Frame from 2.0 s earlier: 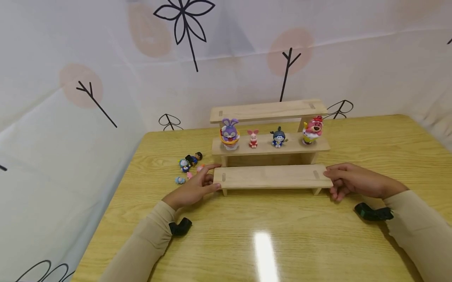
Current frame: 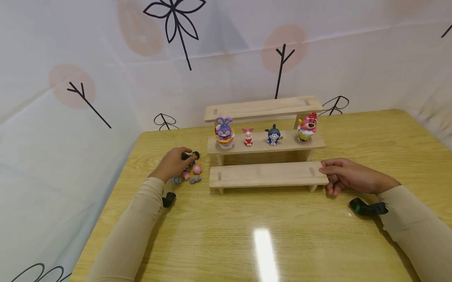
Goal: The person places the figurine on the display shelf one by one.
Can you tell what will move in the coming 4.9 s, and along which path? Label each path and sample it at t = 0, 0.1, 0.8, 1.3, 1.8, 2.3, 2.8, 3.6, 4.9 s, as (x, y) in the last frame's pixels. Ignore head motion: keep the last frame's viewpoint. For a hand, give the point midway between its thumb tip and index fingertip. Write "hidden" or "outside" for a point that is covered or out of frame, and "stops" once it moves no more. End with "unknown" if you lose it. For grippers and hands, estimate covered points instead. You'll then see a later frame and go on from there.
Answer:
blue-shirted figurine with black cap: (190, 157) (190, 157) (191, 156) (185, 146) (181, 141) (195, 147) (230, 154) (276, 154) (305, 167)
left hand: (200, 154) (200, 155) (200, 157) (196, 148) (188, 139) (202, 144) (242, 153) (292, 152) (321, 167)

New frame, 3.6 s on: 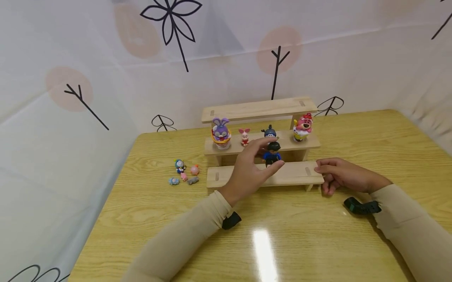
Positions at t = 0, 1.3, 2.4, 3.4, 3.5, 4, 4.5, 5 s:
blue-shirted figurine with black cap: (273, 154) (301, 167) stops
left hand: (287, 152) (316, 166) (295, 174) (207, 156) (203, 154) (200, 160) (203, 165) (204, 166)

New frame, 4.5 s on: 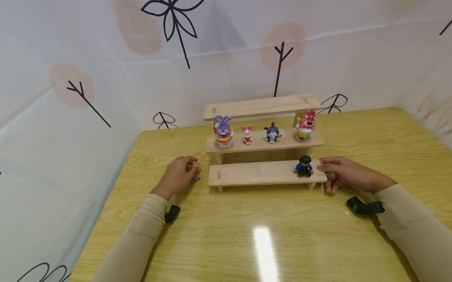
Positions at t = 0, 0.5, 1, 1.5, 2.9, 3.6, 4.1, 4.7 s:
pink duck figurine: (197, 167) (196, 167) (196, 167) (197, 167) (194, 154) (192, 146) (221, 158) (253, 160)
left hand: (205, 163) (205, 164) (206, 165) (206, 166) (202, 151) (199, 145) (227, 158) (262, 161)

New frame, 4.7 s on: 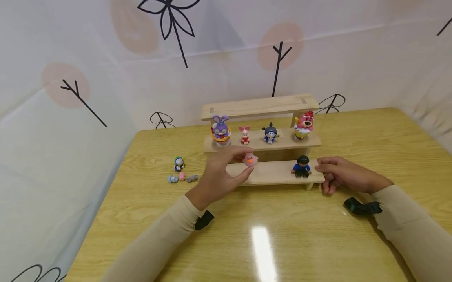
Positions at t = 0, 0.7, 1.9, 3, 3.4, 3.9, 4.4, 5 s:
pink duck figurine: (251, 160) (277, 164) (278, 170) stops
left hand: (259, 161) (288, 165) (290, 168) (248, 173) (218, 154) (189, 144) (187, 154) (188, 158)

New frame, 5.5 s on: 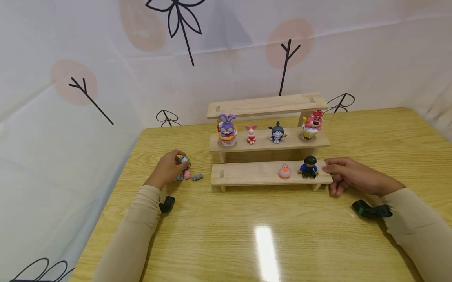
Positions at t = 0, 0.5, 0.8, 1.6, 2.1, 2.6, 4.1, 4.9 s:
cat figurine with teal hat: (184, 162) (185, 158) (186, 151) (189, 138) (229, 153) (260, 163) (266, 170) (267, 170)
left hand: (193, 159) (194, 155) (195, 148) (197, 135) (238, 151) (269, 164) (276, 170) (237, 169)

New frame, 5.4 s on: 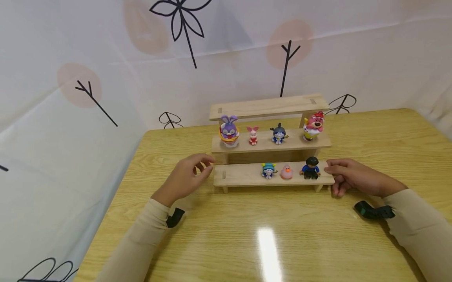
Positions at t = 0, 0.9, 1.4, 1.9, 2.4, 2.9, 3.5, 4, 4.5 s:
small gray figurine: hidden (199, 178) (200, 177) (199, 176) (204, 168) (216, 169) (232, 170) (242, 169) (249, 169)
left hand: (220, 165) (209, 179) (208, 180) (208, 178) (212, 171) (226, 172) (241, 174) (250, 173) (258, 173)

